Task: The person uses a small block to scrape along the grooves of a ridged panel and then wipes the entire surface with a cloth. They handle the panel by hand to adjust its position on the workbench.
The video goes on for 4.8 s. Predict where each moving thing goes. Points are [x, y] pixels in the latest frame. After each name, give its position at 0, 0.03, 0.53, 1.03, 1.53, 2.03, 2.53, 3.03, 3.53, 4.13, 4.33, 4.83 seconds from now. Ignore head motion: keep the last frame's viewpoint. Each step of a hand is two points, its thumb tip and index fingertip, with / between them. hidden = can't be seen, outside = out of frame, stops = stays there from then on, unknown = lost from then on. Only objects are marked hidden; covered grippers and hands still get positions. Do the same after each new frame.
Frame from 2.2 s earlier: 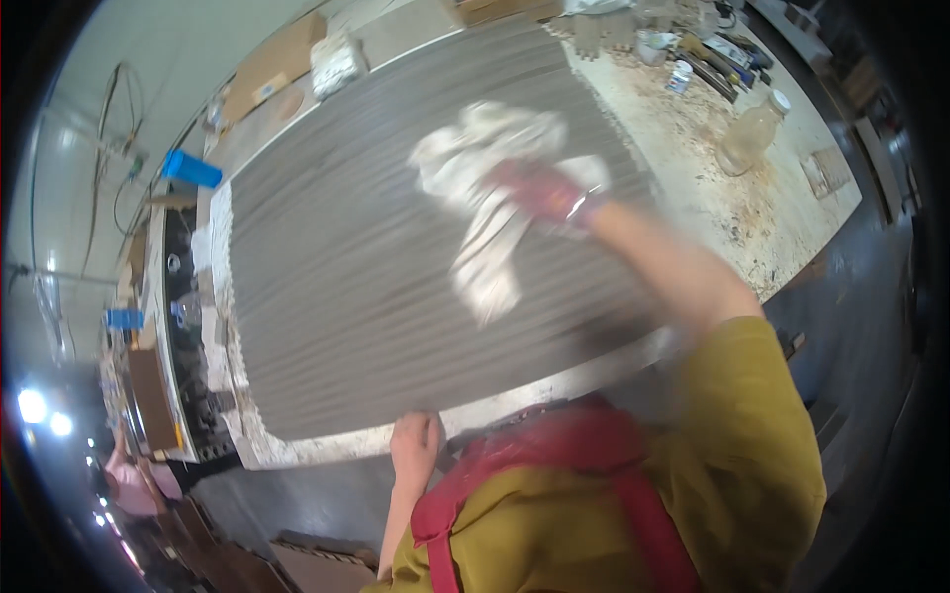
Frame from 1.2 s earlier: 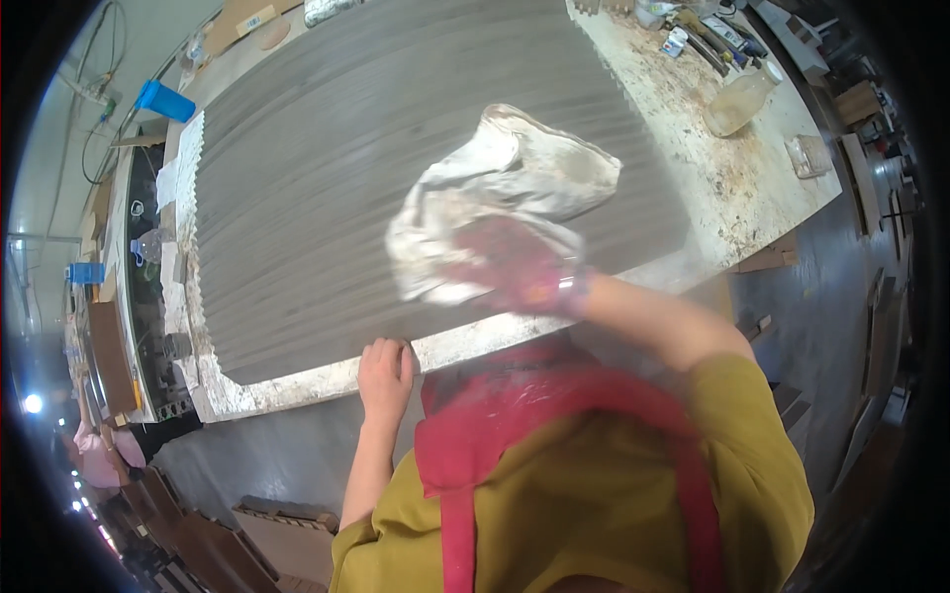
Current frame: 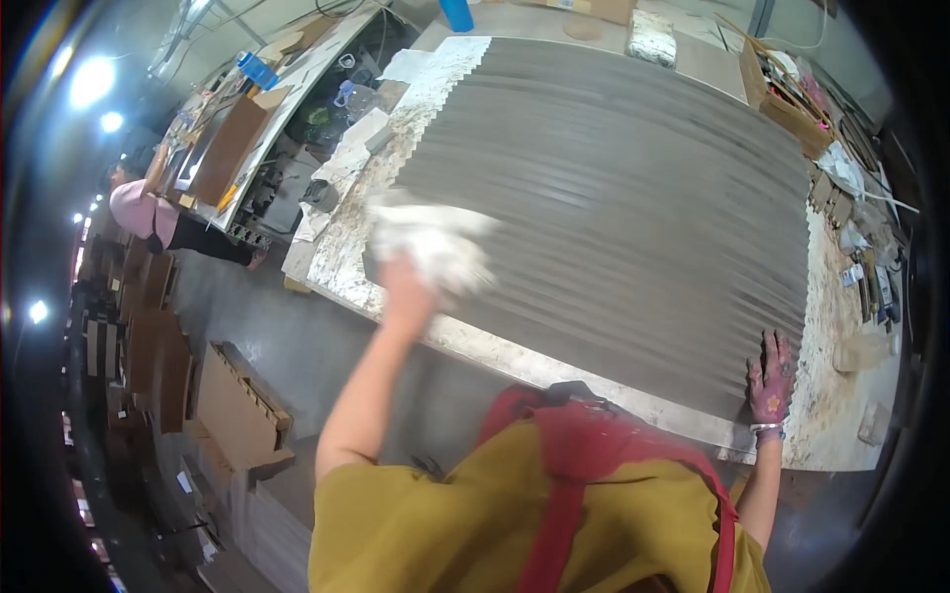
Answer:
white wiping cloth: [430, 240] [398, 237] [632, 223] [485, 111] [530, 106] [719, 114] [558, 15] [697, 202] [588, 85] [834, 213] [836, 246] [703, 160]
left hand: [463, 296]/[449, 261] [417, 277]/[403, 256] [640, 259]/[645, 203] [512, 110]/[500, 97] [532, 123]/[524, 101] [719, 142]/[718, 121] [552, 33]/[545, 40] [674, 192]/[685, 203] [530, 192]/[530, 165] stops
right hand: [762, 355]/[778, 328] [762, 357]/[778, 331] [773, 324]/[788, 304] [770, 328]/[786, 308] [768, 335]/[785, 311] [770, 336]/[787, 312] [767, 339]/[785, 316] [726, 253]/[721, 253] [586, 123]/[578, 105] [837, 249]/[837, 240] [842, 296]/[845, 279] [746, 217]/[738, 199]

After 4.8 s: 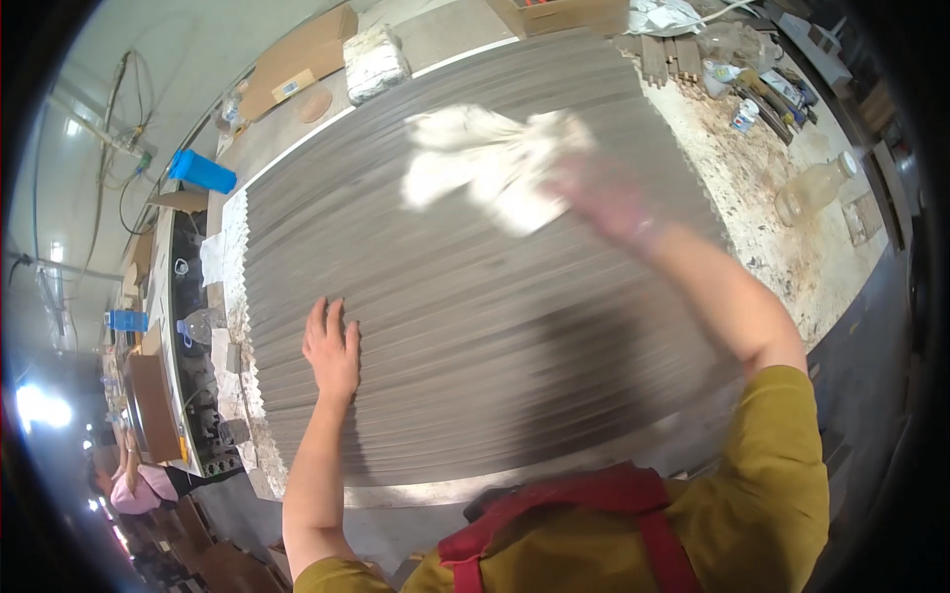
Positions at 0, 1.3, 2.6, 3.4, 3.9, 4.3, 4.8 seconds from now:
white wiping cloth: [497, 160] [593, 124] [701, 152] [741, 147] [697, 164] [749, 185] [676, 140]
grey ridged slat panel: [475, 259] [475, 259] [475, 259] [475, 259] [475, 259] [475, 259] [485, 240]
left hand: [354, 327]/[338, 304] [355, 325]/[341, 303] [376, 237]/[355, 214] [375, 232]/[355, 209] [377, 230]/[356, 208] [386, 225]/[364, 198] [353, 112]/[331, 98]
right hand: [588, 182]/[565, 167] [569, 163]/[569, 157] [698, 150]/[688, 130] [744, 139]/[740, 116] [707, 203]/[696, 189] [763, 255]/[769, 215] [700, 358]/[715, 319]

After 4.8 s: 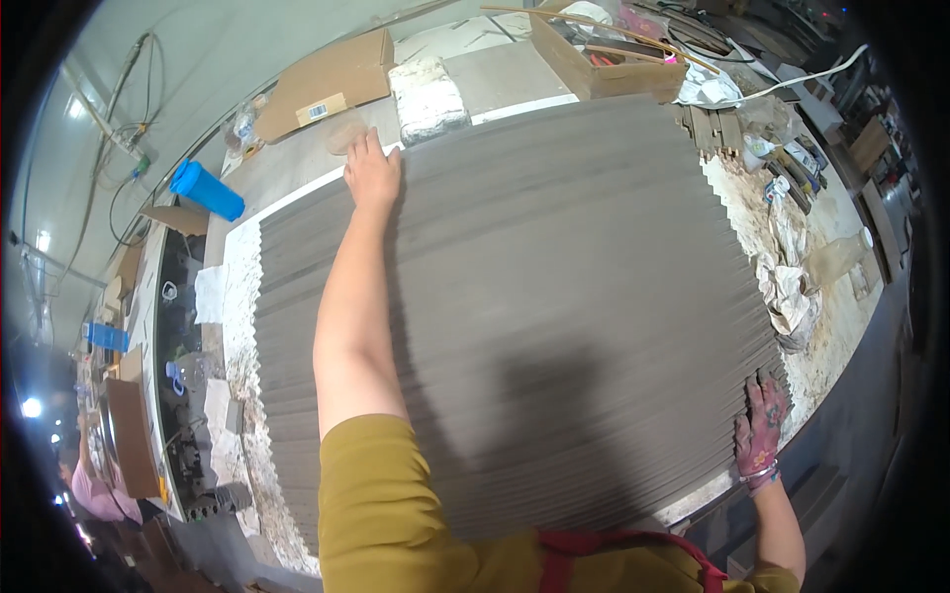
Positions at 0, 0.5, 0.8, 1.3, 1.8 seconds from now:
grey ridged slat panel: [512, 304] [502, 306] [495, 322] [519, 363] [507, 349]
left hand: [394, 152]/[369, 131] [402, 168]/[388, 173] [403, 182]/[387, 187] [416, 234]/[400, 239] [409, 210]/[398, 222]
right hand: [740, 421]/[753, 385] [628, 192]/[622, 161] [550, 137]/[555, 125] [577, 181]/[592, 179] [561, 162]/[570, 157]

